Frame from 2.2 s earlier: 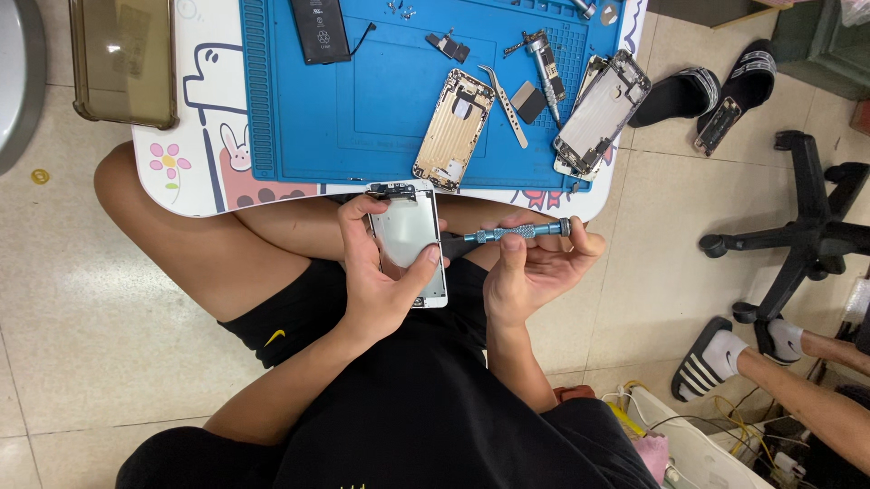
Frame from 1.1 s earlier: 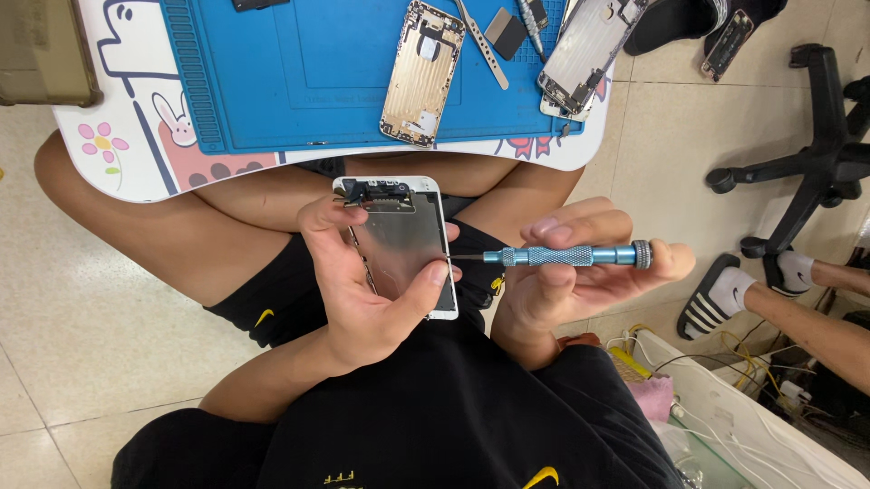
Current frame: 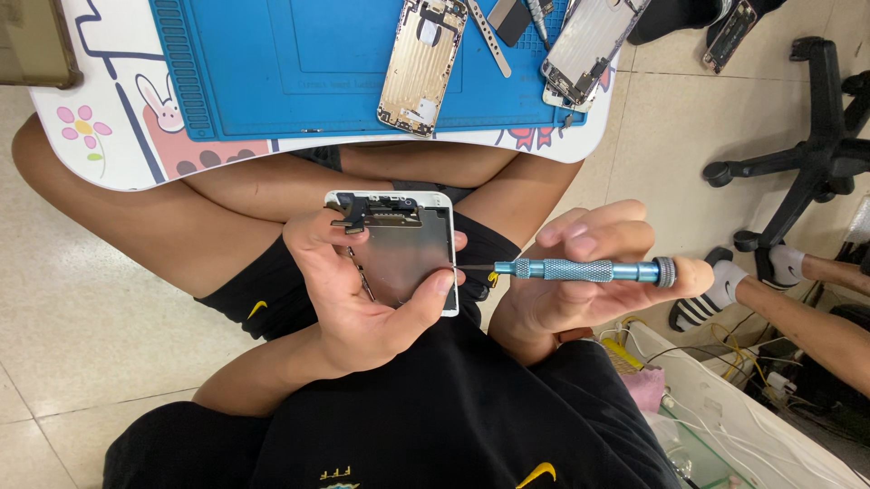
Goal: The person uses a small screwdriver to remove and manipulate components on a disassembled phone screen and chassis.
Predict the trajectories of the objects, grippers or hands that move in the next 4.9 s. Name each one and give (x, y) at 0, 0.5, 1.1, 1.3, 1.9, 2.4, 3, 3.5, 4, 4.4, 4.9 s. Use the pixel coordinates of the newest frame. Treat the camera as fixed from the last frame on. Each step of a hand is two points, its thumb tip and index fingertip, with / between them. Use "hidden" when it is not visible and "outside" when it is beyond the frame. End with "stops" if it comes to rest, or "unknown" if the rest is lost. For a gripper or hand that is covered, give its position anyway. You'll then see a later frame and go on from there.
white phone screen assembly: (400, 253) (403, 263) (398, 266) (386, 239) (262, 85) (270, 91) (266, 89) (296, 108) (349, 183) (353, 191) (357, 199)
blue precision screwdriver: (576, 270) (582, 292) (568, 260) (544, 238) (510, 125) outside outside (456, 56) (487, 152) (493, 165) (509, 185)
left hand: (447, 274)/(366, 246) (454, 281)/(381, 237) (445, 273)/(369, 249) (440, 246)/(439, 231) (295, 68)/(219, 48) (304, 81)/(236, 60) (303, 80)/(233, 59) (334, 99)/(334, 88) (383, 195)/(385, 168) (388, 195)/(385, 174) (407, 210)/(402, 191)
right hand: (586, 282)/(652, 275) (596, 299)/(665, 307) (582, 274)/(641, 259) (554, 250)/(620, 233) (533, 128)/(566, 119) outside outside (486, 59)/(525, 27) (518, 155)/(570, 126) (525, 172)/(578, 143) (544, 193)/(595, 171)

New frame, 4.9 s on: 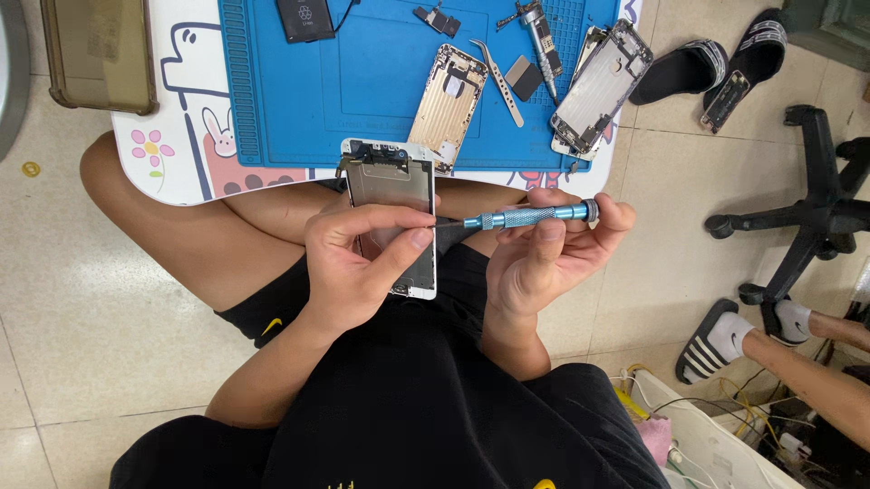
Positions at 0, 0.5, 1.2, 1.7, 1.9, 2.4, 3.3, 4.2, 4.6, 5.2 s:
white phone screen assembly: (394, 217) (396, 220) (407, 238) (409, 239) (411, 240) (409, 237) (404, 235) (406, 234) (401, 231) (400, 228)
blue precision screwdriver: (525, 216) (526, 217) (532, 243) (534, 252) (535, 251) (542, 255) (539, 249) (532, 246) (531, 245) (553, 250)
left hand: (436, 230)/(433, 213) (439, 236)/(434, 225) (438, 254)/(439, 245) (446, 259)/(441, 243) (452, 258)/(447, 241) (450, 259)/(445, 244) (444, 256)/(437, 250) (445, 258)/(436, 249) (447, 255)/(436, 239) (426, 266)/(414, 198)
right hand: (556, 224)/(603, 207) (556, 223)/(599, 206) (566, 251)/(610, 234) (573, 261)/(619, 242) (574, 259)/(620, 241) (580, 265)/(629, 249) (575, 259)/(620, 237) (567, 252)/(609, 229) (567, 250)/(609, 229) (597, 258)/(638, 234)

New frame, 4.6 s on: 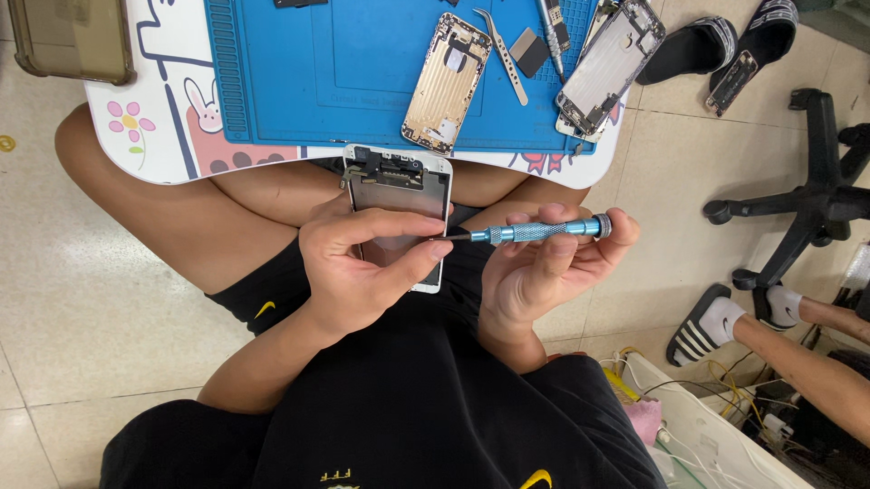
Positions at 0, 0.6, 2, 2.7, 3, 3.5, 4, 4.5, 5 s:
white phone screen assembly: (398, 219) (397, 214) (407, 218) (412, 218) (426, 221) stops
blue precision screwdriver: (533, 232) (556, 238) (539, 246) stops
left hand: (447, 244)/(435, 227) (424, 255)/(412, 182) (430, 259)/(417, 173) (434, 254)/(427, 172) (437, 252)/(442, 174) stops
right hand: (571, 239)/(614, 218) (602, 248)/(645, 223) (581, 249)/(627, 225) (581, 245)/(624, 221) (584, 244)/(629, 223) (584, 242)/(629, 221) (583, 241)/(627, 218) stops

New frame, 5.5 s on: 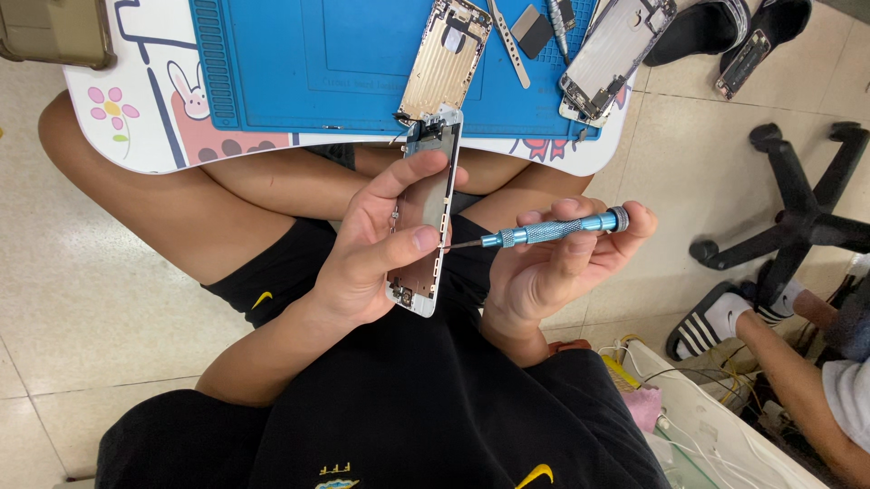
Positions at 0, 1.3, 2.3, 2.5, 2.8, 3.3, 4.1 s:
white phone screen assembly: (423, 212) (420, 213) (399, 200) (401, 202) (402, 205) (384, 183) (343, 166)
blue precision screwdriver: (545, 231) (539, 193) (521, 187) (524, 190) (521, 188) (522, 176) (588, 176)
left hand: (432, 241)/(442, 162) (468, 279)/(458, 223) (437, 212)/(435, 199) (439, 214)/(439, 198) (442, 218)/(441, 197) (413, 179)/(410, 149) (368, 158)/(358, 123)
right hand: (586, 234)/(633, 210) (577, 196)/(607, 161) (556, 190)/(595, 165) (557, 194)/(599, 171) (556, 193)/(597, 170) (556, 178)/(579, 158) (622, 186)/(648, 168)

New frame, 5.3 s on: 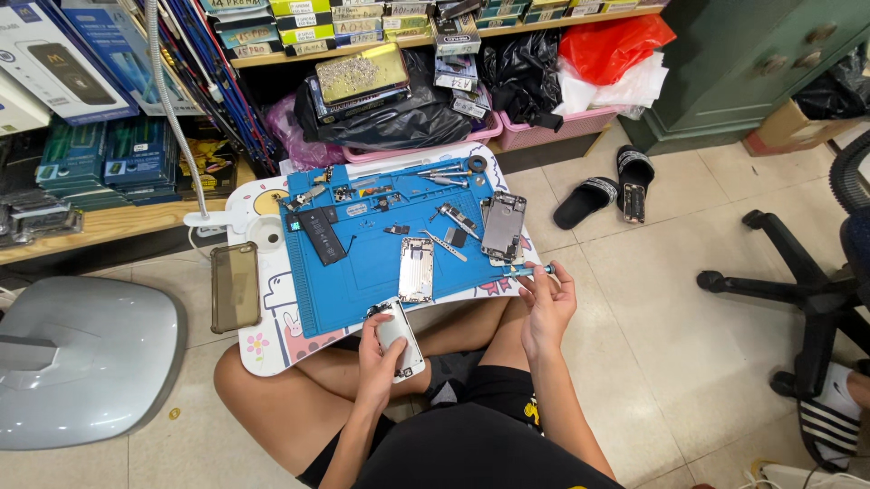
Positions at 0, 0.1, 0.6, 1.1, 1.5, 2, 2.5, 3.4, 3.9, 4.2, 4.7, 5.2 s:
white phone screen assembly: (396, 340) (396, 329) (381, 273) stops
blue precision screwdriver: (525, 272) (521, 262) (488, 235) (455, 247) stops
left hand: (400, 339)/(391, 318) (402, 333)/(387, 312) (393, 278)/(363, 257) (382, 265)/(362, 250) (383, 266)/(365, 249) (381, 268)/(361, 248) (381, 267)/(361, 248) (381, 268)/(359, 249) stops
right hand: (539, 267)/(551, 265) (533, 259)/(546, 254) (497, 232)/(508, 226) (460, 243)/(472, 236) stops

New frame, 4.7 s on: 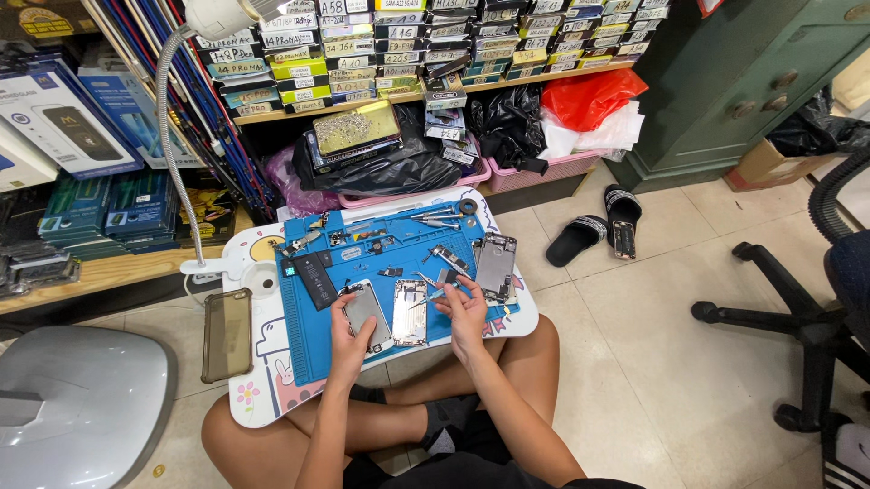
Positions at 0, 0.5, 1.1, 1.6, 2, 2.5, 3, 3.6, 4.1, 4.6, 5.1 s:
white phone screen assembly: (366, 316) (366, 317) (363, 316) (360, 318) (360, 320) (364, 332) (362, 331) (360, 332) (360, 333) (355, 333) (362, 332)
blue precision screwdriver: (443, 292) (443, 292) (440, 290) (438, 283) (438, 292) (437, 303) (435, 305) (438, 310) (445, 318) (434, 315) (434, 315)
left hand: (373, 318)/(354, 297) (374, 319)/(356, 298) (371, 317)/(355, 299) (374, 319)/(369, 305) (376, 321)/(383, 307) (380, 335)/(384, 326) (373, 329)/(379, 324) (379, 336)/(383, 332) (384, 340)/(385, 335) (380, 341)/(380, 335) (392, 341)/(384, 333)
right hand: (448, 286)/(458, 277) (448, 287)/(458, 278) (446, 285)/(456, 276) (451, 275)/(464, 259) (455, 279)/(473, 258) (455, 288)/(471, 268) (454, 296)/(476, 275) (456, 304)/(481, 278) (463, 317)/(492, 289) (421, 335)/(481, 285) (423, 331)/(484, 281)

